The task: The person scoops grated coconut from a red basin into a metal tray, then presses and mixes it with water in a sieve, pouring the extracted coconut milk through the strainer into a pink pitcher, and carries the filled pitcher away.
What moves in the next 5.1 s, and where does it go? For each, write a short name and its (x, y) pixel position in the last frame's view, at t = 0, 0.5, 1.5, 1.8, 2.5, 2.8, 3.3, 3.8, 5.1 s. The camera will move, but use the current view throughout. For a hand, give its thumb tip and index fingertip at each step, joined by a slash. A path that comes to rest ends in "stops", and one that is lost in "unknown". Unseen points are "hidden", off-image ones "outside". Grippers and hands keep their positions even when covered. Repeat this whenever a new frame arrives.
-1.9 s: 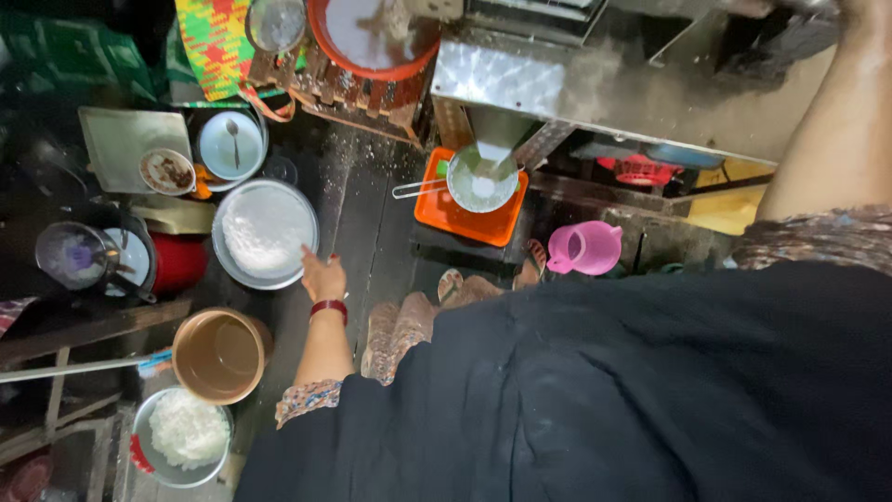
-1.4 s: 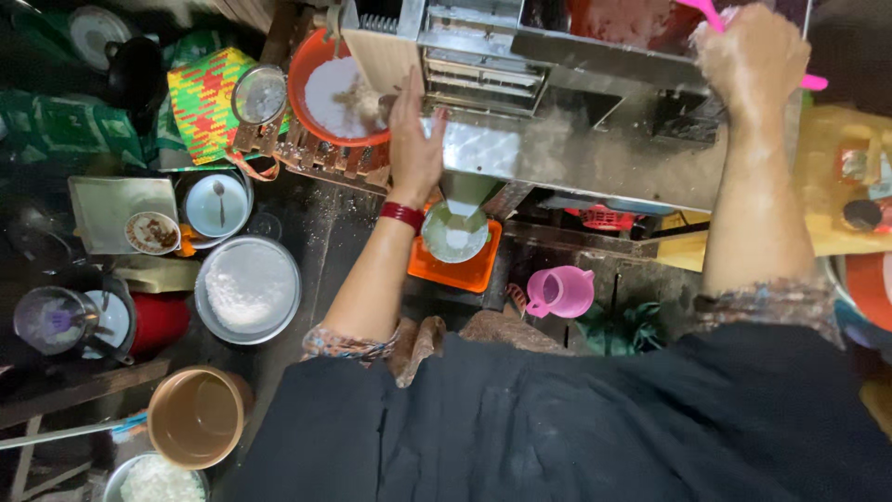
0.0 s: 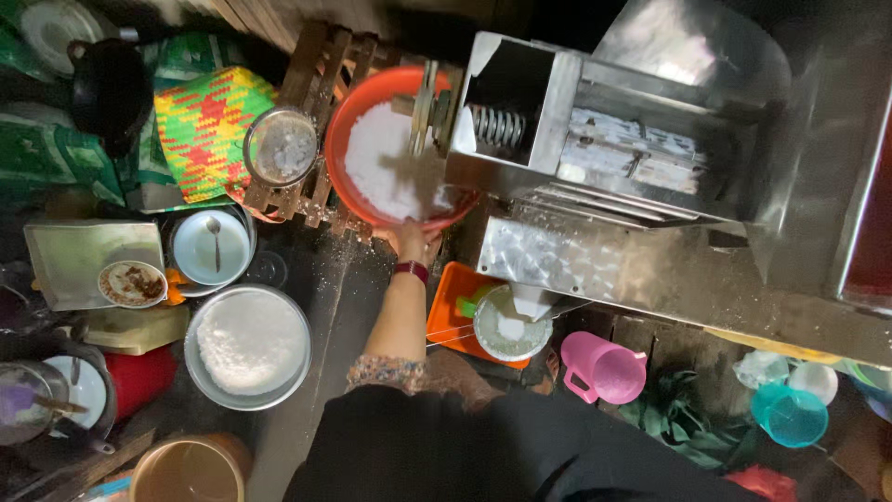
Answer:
red plastic basin: (872, 216) (872, 216) outside outside outside outside outside outside outside
left hand: (417, 213)/(390, 217) (426, 245)/(375, 241) outside outside outside outside outside outside outside

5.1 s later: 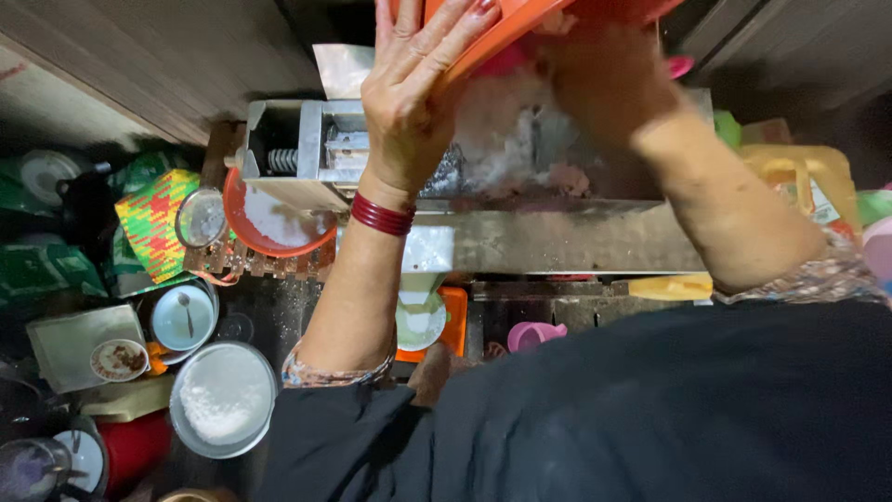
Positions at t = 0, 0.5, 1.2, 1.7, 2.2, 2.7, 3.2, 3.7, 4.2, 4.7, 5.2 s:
red plastic basin: (537, 25) (516, 37) (329, 83) (96, 187) (131, 259) (184, 279) (211, 304) (205, 332) (171, 349) (210, 345) (232, 326)
pink plastic spoon: (672, 67) (713, 59) (569, 100) (512, 104) (530, 113) (564, 72) (525, 138) (497, 142) (504, 110) (519, 127) (510, 138)
left hand: (439, 49)/(482, 1) (441, 47)/outside (296, 107)/(239, 79) (169, 295)/(138, 271) (212, 357)/(208, 331) (251, 361)/(246, 343) (286, 368)/(280, 356) (289, 380)/(279, 373) (253, 401)/(248, 387) (258, 407)/(248, 395) (270, 389)/(261, 379)
right hand: (559, 57)/(551, 41) (585, 39)/(586, 29) (586, 118)/(590, 116) (522, 123)/(539, 121) (538, 109)/(550, 104) (585, 82)/(599, 81) (541, 141)/(554, 140) (516, 141)/(520, 137) (505, 111)/(517, 102) (546, 110)/(553, 108) (519, 141)/(524, 135)

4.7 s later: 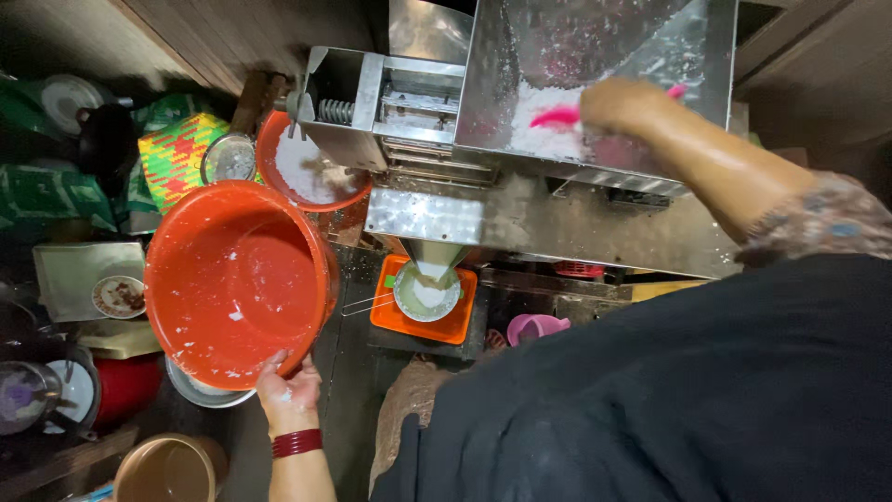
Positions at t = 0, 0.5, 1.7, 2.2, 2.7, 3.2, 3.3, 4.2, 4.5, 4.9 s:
red plastic basin: (240, 283) (263, 268) (264, 284) (266, 287) (164, 329) (184, 311) (187, 310) (248, 275) (292, 273) (305, 284)
pink plastic spoon: (574, 113) (563, 123) outside (345, 219) (312, 186) (321, 170) (317, 158) (369, 113) (587, 37) (554, 88)
left hand: (280, 350)/(270, 337) (293, 335)/(283, 324) (299, 342)/(290, 334) (282, 333)/(282, 329) (187, 369)/(190, 367) (193, 357)/(199, 355) (193, 355)/(200, 353) (268, 338)/(267, 329) (320, 342)/(317, 332) (331, 352)/(324, 343)
right hand: (606, 99)/(611, 99) (573, 126)/(576, 122) (645, 17)/(635, 14) (354, 223)/(346, 225) (315, 162)/(312, 162) (317, 156)/(315, 154) (311, 157)/(309, 156) (410, 206)/(403, 165) (644, 49)/(612, 34) (574, 74)/(585, 70)

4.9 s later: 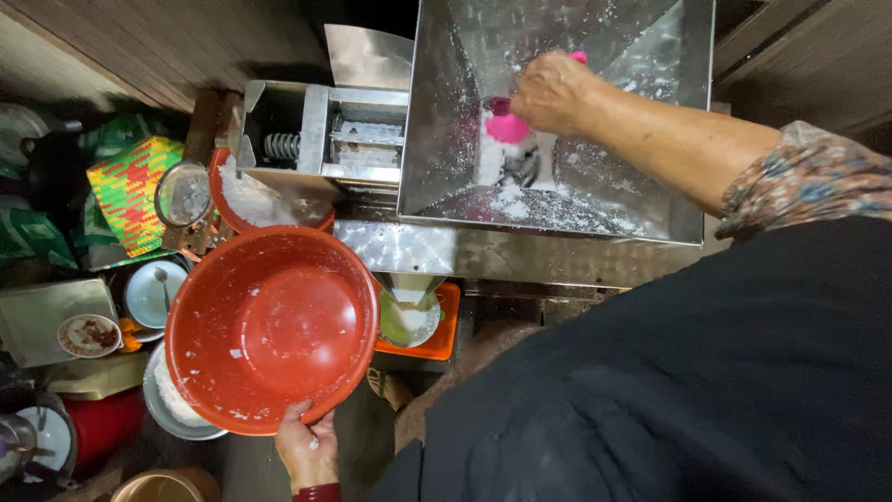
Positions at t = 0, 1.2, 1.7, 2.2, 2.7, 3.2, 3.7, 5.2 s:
red plastic basin: (272, 329) (252, 324) (266, 345) (359, 343) (473, 402) (460, 425) (522, 477) outside
pink plastic spoon: (519, 117) (535, 155) (533, 102) (664, 199) (590, 350) (552, 410) outside outside
left hand: (304, 400)/(298, 388) (282, 401)/(276, 389) (302, 422)/(297, 413) (350, 431)/(340, 411) (408, 450)/(410, 425) (394, 465)/(393, 437) (387, 501)/(382, 473) (320, 394)/(332, 361)
right hand: (539, 102)/(550, 97) (558, 157)/(564, 157) (549, 119)/(558, 117) (637, 235)/(620, 192) (565, 388)/(560, 385) (531, 427)/(537, 419) (562, 499)/outside outside

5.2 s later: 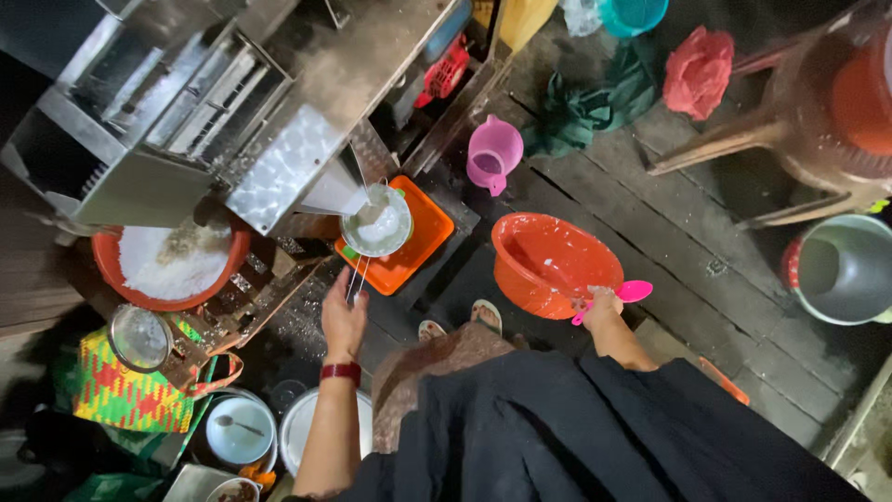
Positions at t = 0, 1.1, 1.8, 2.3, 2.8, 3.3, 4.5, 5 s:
red plastic basin: (555, 265) (520, 201) (488, 220) stops
pink plastic spoon: (620, 297) (556, 235) (523, 140) (393, 183) (387, 186) (382, 197) (377, 205) (391, 217)
right hand: (589, 280)/(595, 281) (552, 224)/(551, 220) (524, 169)/(526, 137) (426, 196)/(406, 181) (425, 196)/(401, 182) (415, 211)/(395, 195) (408, 211)/(390, 201) (419, 220)/(410, 211)

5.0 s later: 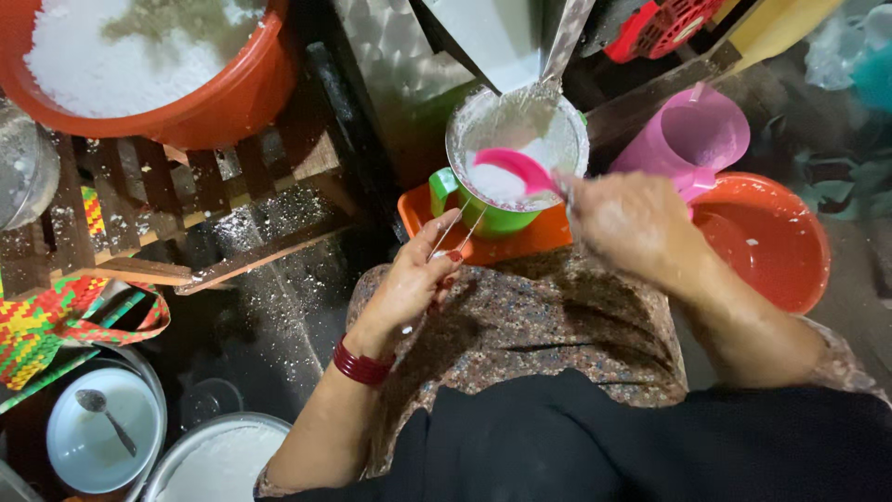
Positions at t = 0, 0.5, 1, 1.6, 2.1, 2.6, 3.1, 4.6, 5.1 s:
pink plastic spoon: (530, 173) (558, 136) (505, 176) (509, 161) (534, 158) (532, 182) (527, 178) (233, 62) (564, 170)
left hand: (455, 263)/(456, 212) (453, 263)/(461, 217) (454, 258)/(464, 213) (447, 259)/(459, 214) (439, 263)/(457, 215) (440, 257)/(456, 213) (437, 251)/(456, 210) (449, 258)/(466, 238) (430, 247)/(440, 218)
right hand: (585, 196)/(568, 177) (607, 174)/(585, 130) (555, 200)/(530, 179) (552, 186)/(545, 172) (574, 190)/(573, 178) (585, 198)/(555, 185) (574, 189)/(554, 179) (281, 98)/(275, 79) (615, 212)/(601, 178)

